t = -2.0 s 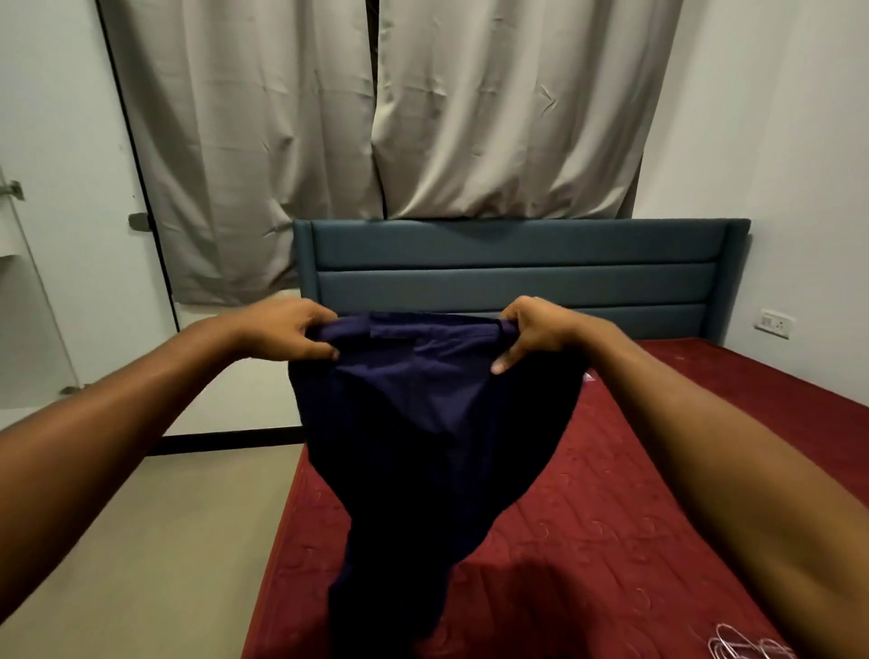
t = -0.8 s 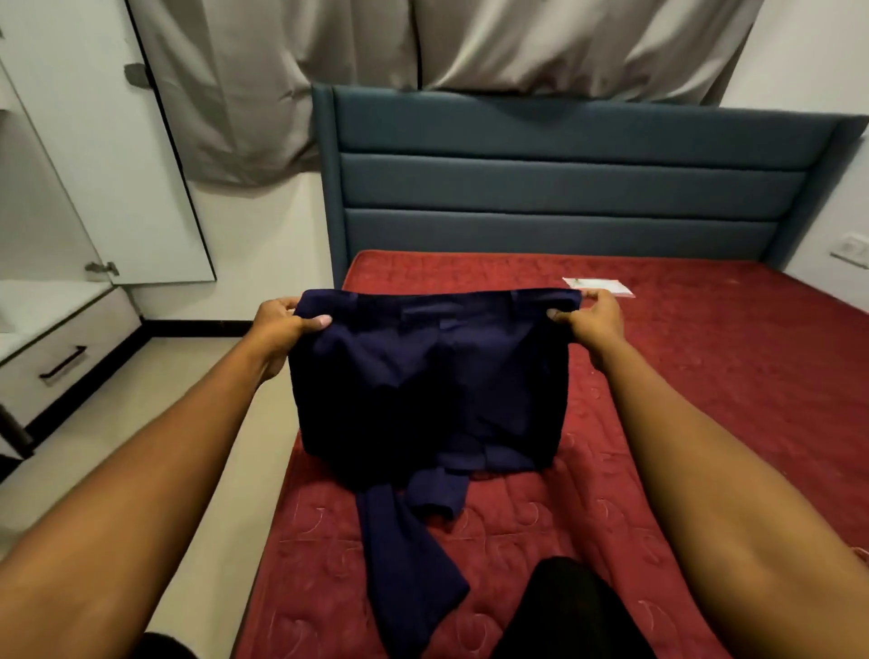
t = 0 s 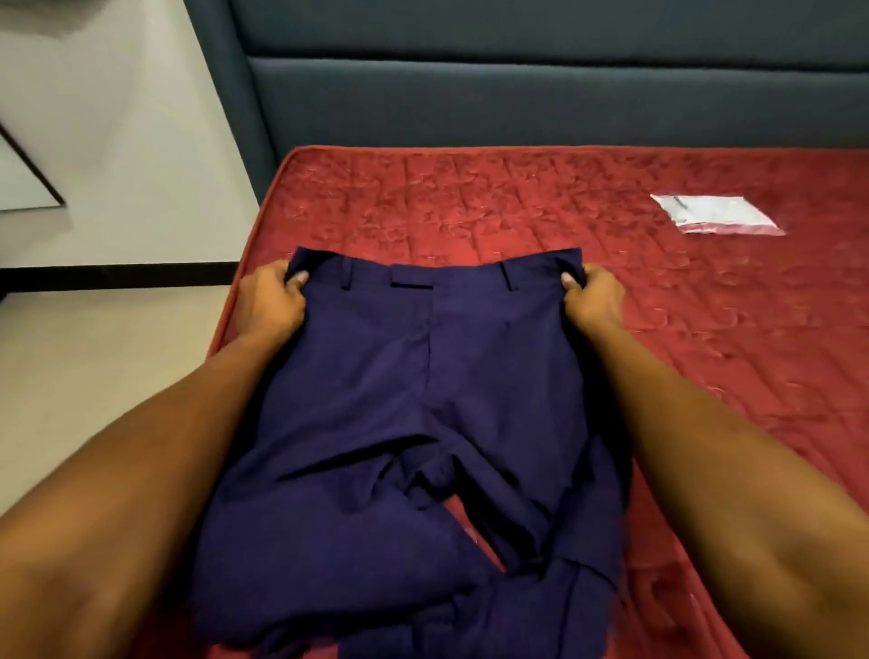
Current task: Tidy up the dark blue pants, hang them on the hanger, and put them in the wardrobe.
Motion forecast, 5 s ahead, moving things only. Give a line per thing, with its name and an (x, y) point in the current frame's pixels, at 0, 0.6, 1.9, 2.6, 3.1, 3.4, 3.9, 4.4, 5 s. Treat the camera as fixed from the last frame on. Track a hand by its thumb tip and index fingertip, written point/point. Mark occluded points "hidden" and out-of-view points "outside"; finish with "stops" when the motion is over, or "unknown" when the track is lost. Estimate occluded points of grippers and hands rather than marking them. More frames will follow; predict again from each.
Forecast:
dark blue pants: (424, 435) (423, 450) outside outside outside outside (338, 588) (338, 604) (306, 642)
left hand: (297, 277)/(298, 281) (276, 309)/(261, 307) outside unknown
right hand: (567, 281)/(567, 285) (565, 306)/(574, 328) outside outside outside outside (378, 618)/outside (425, 541)/(430, 586) outside

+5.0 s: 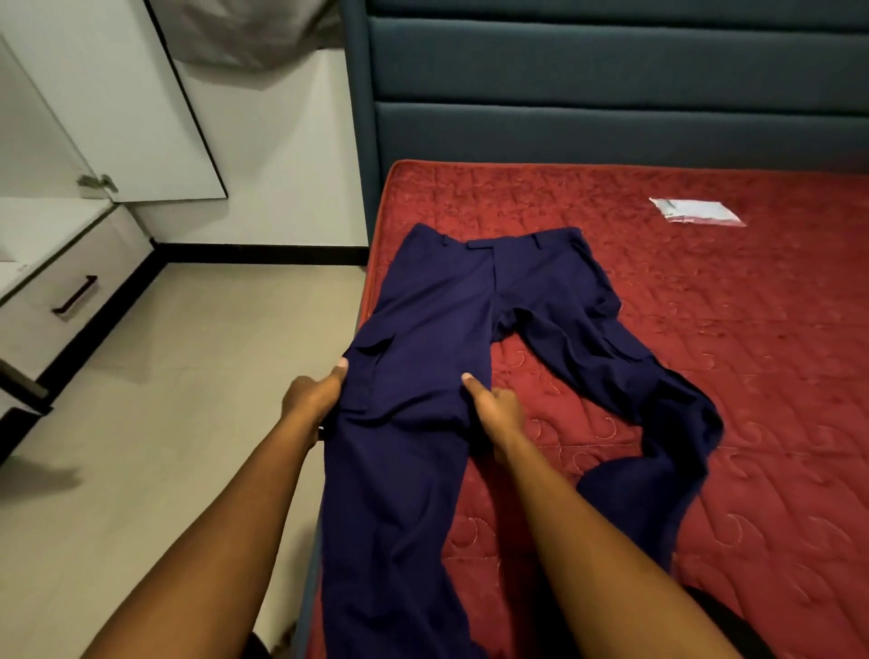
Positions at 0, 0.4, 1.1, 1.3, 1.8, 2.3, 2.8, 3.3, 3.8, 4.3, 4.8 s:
dark blue pants: (455, 353) (458, 392) (460, 444) (462, 450) (463, 485) (453, 475) (454, 484) (467, 528) (463, 503) (480, 421) (483, 350)
left hand: (345, 359)/(331, 394) (368, 437)/(353, 463) (338, 550)/(330, 572) (311, 583)/(317, 579) outside outside outside outside outside (600, 555)/(561, 538) (570, 361)/(572, 370)
right hand: (465, 378)/(471, 402) (445, 444)/(449, 456) (424, 592)/(428, 579) (436, 575)/(440, 591) (413, 655)/outside (432, 634)/(459, 658) outside outside outside (633, 497)/(644, 480) (660, 374)/(654, 386)

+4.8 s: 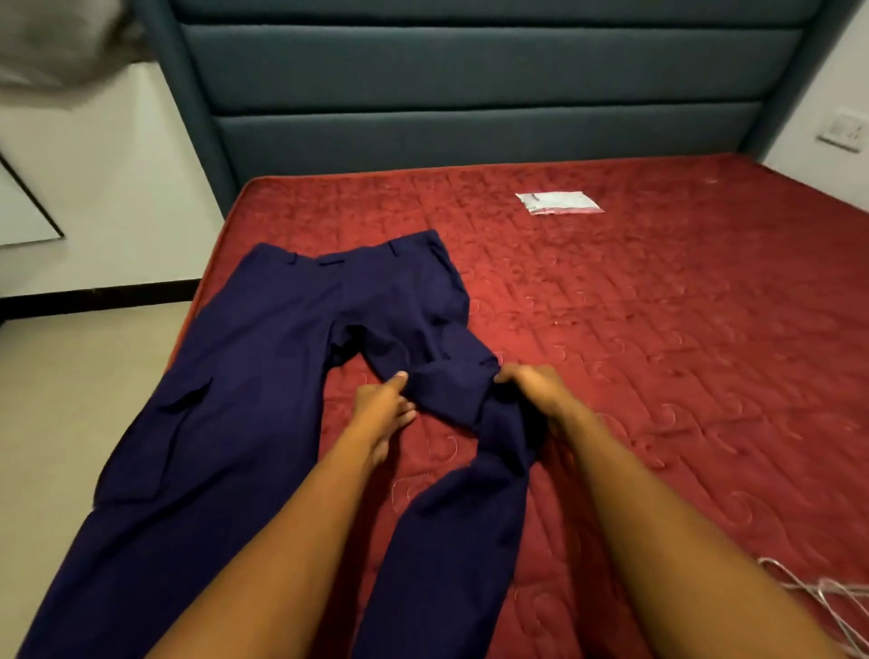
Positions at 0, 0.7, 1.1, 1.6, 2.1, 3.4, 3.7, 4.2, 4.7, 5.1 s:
dark blue pants: (299, 380) (302, 362) (299, 393) (277, 446) (292, 427) (302, 398) (296, 425) (292, 452) (283, 421) (285, 391)
left hand: (404, 378)/(408, 387) (361, 354)/(376, 356) (514, 482)/(455, 470) (550, 549)/(565, 571) (463, 427)/(450, 448) (463, 429)/(418, 426) (503, 479)/(467, 476) (453, 503)/(454, 487) (442, 371)/(411, 400) (395, 387)/(400, 382)
right hand: (492, 379)/(498, 391) (492, 291)/(497, 322) (512, 401)/(511, 416) (541, 425)/(530, 410) (543, 405)/(555, 425) (523, 379)/(554, 382) (599, 448)/(611, 465) (591, 467)/(565, 437) (480, 342)/(473, 370) (460, 313)/(473, 312)

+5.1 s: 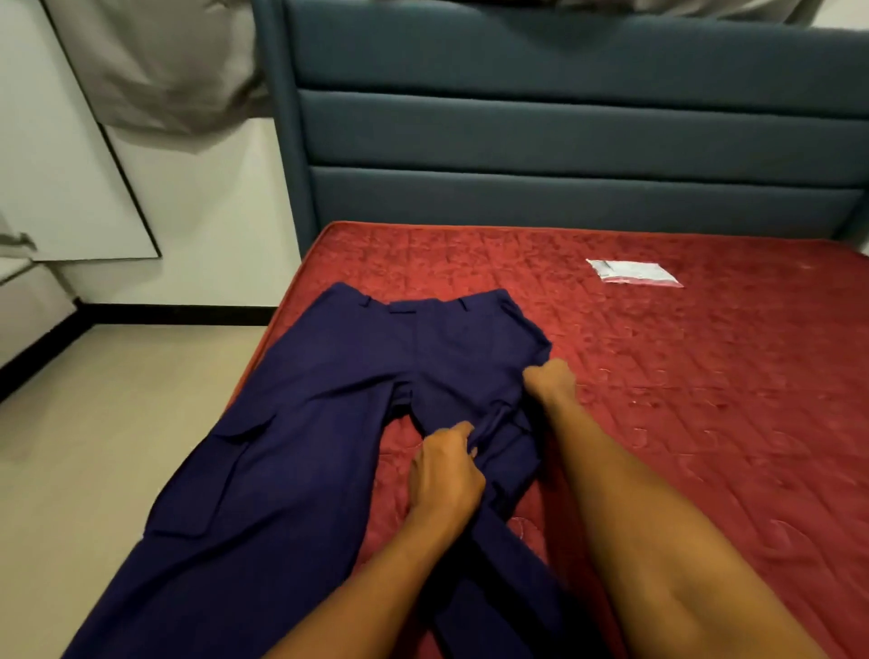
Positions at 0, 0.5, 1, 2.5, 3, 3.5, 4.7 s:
dark blue pants: (346, 435) (354, 439) (341, 469) (356, 456) (327, 478) (301, 502) (345, 438)
left hand: (465, 449)/(470, 444) (262, 401)/(263, 401) (216, 426)/(199, 445) (281, 378)/(278, 353) (211, 474)/(165, 488) (129, 468)/(159, 480) (254, 301)/(257, 299)
right hand: (533, 376)/(545, 376) (320, 299)/(331, 290) (302, 344)/(324, 350) (372, 318)/(390, 310) (297, 505)/(358, 498) (201, 650)/(239, 635) (390, 277)/(381, 299)

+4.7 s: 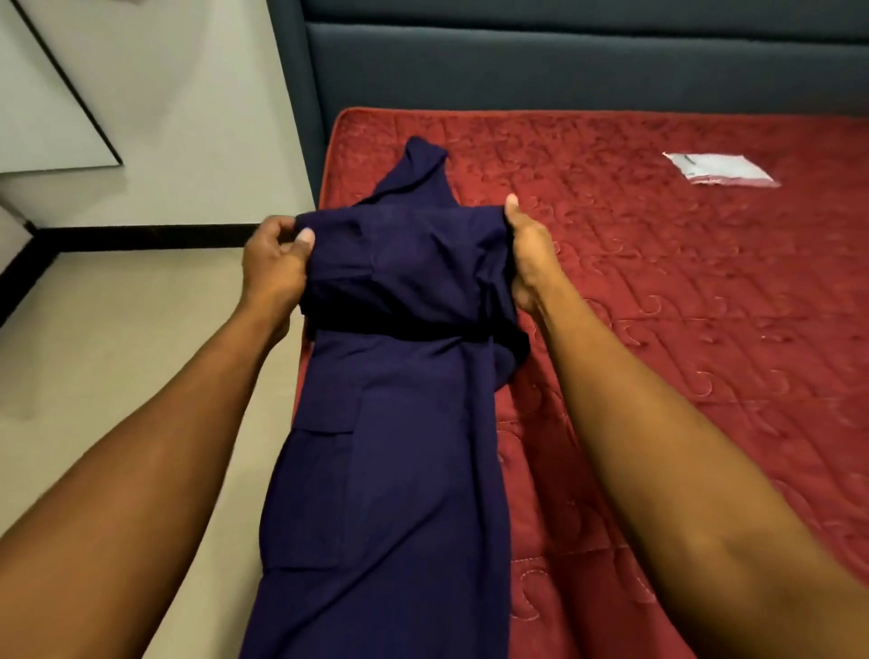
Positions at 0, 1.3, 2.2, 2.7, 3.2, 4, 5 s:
dark blue pants: (401, 380) (390, 461) (389, 390) stops
left hand: (307, 236)/(310, 233) (299, 507)/(264, 540) outside outside outside outside outside
right hand: (495, 195)/(471, 225) (487, 468)/(506, 520) outside/(642, 645) outside outside outside outside

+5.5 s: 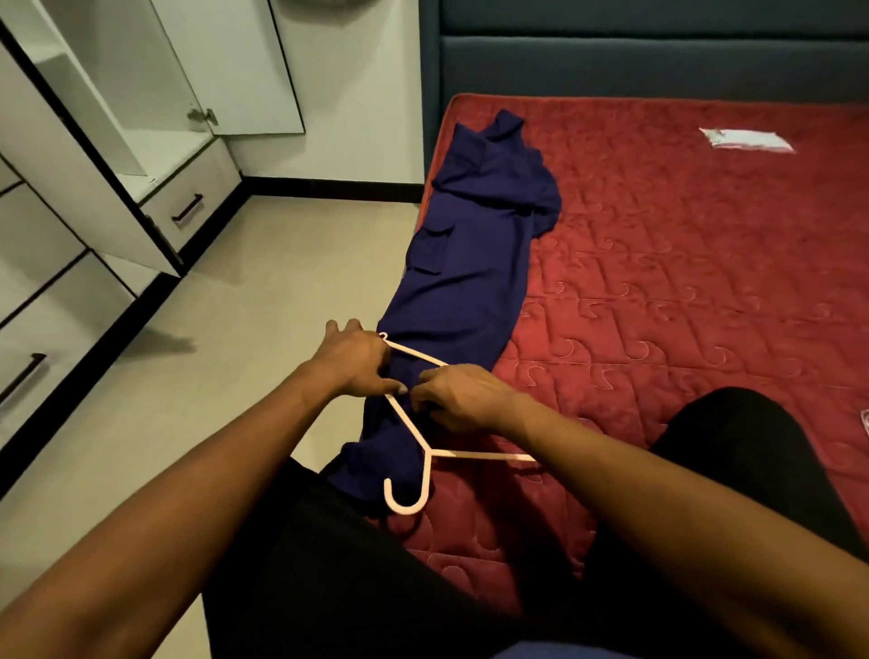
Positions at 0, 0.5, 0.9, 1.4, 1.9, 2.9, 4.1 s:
dark blue pants: (468, 272) (474, 244) (474, 255) (473, 261) (468, 267) (469, 292) (482, 301)
peach plastic hanger: (441, 419) (438, 401) (432, 417) (432, 417) (432, 417) (432, 417) hidden
left hand: (402, 389)/(373, 376) (385, 380)/(374, 347) (398, 347)/(396, 332) (422, 279)/(408, 303) (402, 340)/(390, 341) (448, 192)/(450, 196) (475, 216)/(471, 211)
right hand: (432, 410)/(416, 407) (507, 310)/(500, 317) (476, 343)/(482, 327) (498, 292)/(503, 314) (489, 346)/(501, 341) (512, 216)/(523, 222) (511, 187)/(501, 187)

